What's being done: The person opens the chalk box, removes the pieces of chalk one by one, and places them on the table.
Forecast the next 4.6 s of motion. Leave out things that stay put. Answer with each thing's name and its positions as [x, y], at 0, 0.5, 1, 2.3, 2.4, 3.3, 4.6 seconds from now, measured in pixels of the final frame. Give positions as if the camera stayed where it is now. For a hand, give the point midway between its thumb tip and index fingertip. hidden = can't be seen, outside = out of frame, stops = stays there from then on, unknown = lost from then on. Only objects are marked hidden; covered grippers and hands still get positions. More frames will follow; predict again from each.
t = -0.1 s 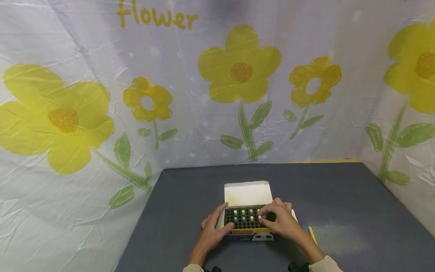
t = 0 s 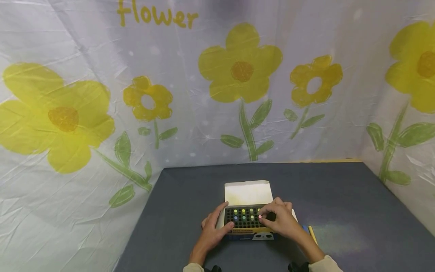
pink chalk stick: [260, 217] [260, 217] [260, 217] [263, 212] [265, 212] [294, 215] [319, 235]
right hand: [254, 218] [254, 217] [254, 217] [260, 200] [262, 199] [290, 203] [308, 224]

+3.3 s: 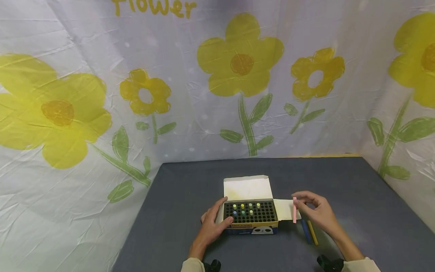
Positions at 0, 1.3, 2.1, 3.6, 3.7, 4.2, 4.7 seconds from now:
pink chalk stick: [294, 211] [319, 231] stops
right hand: [289, 199] [307, 219] [307, 220] [276, 199] [272, 200] [259, 203] [254, 205]

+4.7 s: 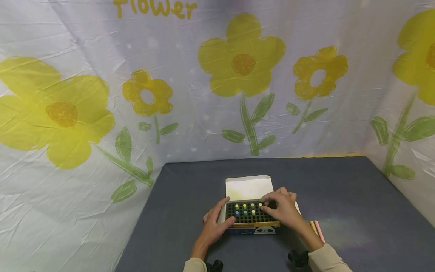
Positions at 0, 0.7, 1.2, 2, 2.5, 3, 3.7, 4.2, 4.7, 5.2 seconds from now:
pale yellow-green chalk stick: [260, 205] [261, 205] [261, 204] [261, 200] [267, 202] [278, 205] [306, 212] [323, 223] [326, 231] [325, 232]
right hand: [257, 205] [255, 205] [255, 205] [257, 194] [263, 192] [274, 194] [299, 199] [315, 210] [316, 219] [313, 221]

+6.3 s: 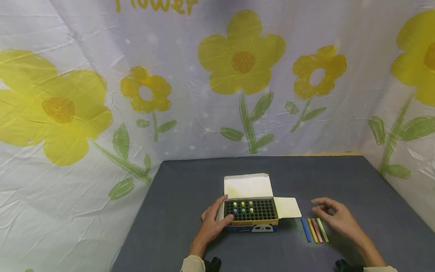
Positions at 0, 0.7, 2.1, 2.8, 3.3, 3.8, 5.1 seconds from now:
pale yellow-green chalk stick: [251, 210] [251, 210] [251, 210] [252, 210] [252, 209] [252, 208] [264, 205]
right hand: [307, 205] [286, 199] [247, 209] [246, 211] [246, 210] [246, 209] [261, 193]

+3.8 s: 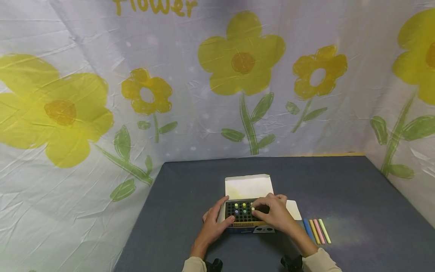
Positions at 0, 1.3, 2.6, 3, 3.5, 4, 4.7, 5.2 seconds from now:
pale yellow-green chalk stick: [253, 209] [265, 206] [318, 217] [331, 225] [331, 230] stops
right hand: [247, 210] [262, 194] [311, 203] [321, 212] [320, 218] [319, 220] [317, 212] [302, 203]

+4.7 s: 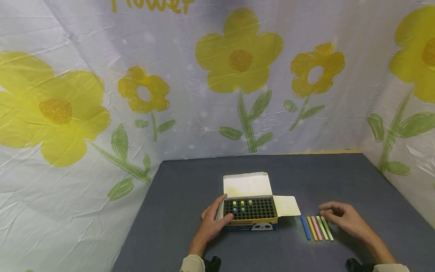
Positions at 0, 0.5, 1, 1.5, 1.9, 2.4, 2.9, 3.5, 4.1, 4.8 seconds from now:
right hand: [314, 210] [300, 201] [280, 198] [262, 199] [253, 200] [248, 202] [246, 202] [246, 201] [245, 200] [249, 191]

